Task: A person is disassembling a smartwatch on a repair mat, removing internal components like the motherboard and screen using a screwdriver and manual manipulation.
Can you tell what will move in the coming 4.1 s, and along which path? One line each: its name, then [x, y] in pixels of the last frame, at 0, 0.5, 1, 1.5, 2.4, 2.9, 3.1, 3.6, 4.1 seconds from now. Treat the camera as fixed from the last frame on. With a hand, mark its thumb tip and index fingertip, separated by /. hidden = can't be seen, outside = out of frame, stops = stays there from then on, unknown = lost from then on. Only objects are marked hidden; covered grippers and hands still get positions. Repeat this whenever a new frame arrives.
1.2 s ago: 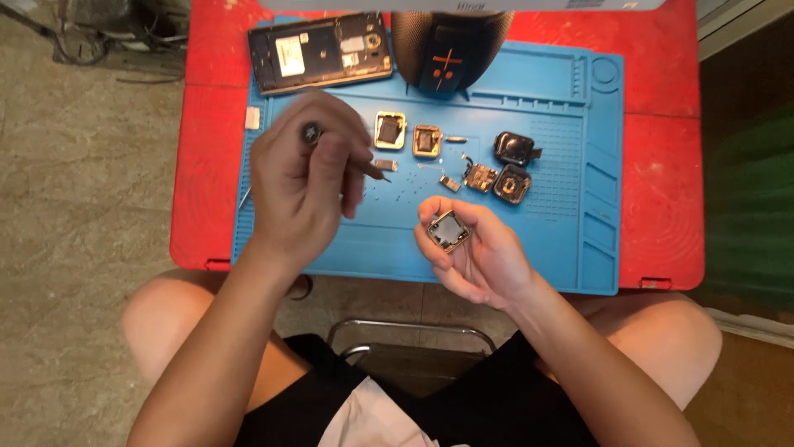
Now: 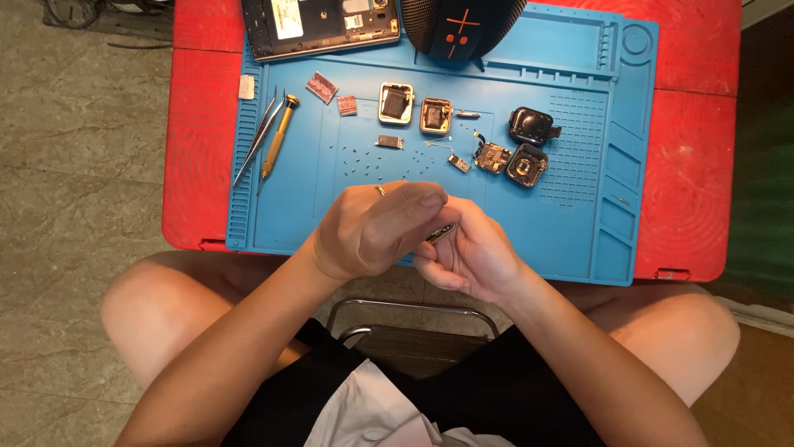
silver smartwatch case: [439, 231] [436, 228] [437, 224] [439, 226] [471, 199] [471, 211] [471, 218] [461, 228] [462, 230]
left hand: [434, 198]/[435, 196] [439, 198]/[459, 187] [449, 192]/[474, 187] [447, 191]/[473, 173] [394, 143]/[391, 113] [398, 141]/[393, 119] [398, 139]/[372, 107] [423, 229]/[433, 224] [437, 234]/[443, 226]
right hand: [438, 199]/[417, 237] [439, 203]/[428, 251] [441, 206]/[424, 241] [442, 211]/[424, 243] [483, 176]/[452, 182] [485, 184]/[442, 194] [480, 187]/[438, 203] [461, 199]/[429, 228] [461, 199]/[450, 249]

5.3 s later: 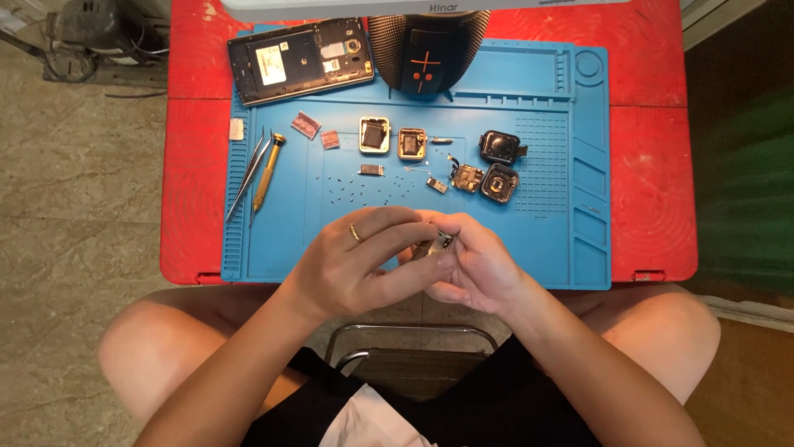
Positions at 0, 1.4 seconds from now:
left hand: [412, 231]/[453, 259] [420, 229]/[453, 242]

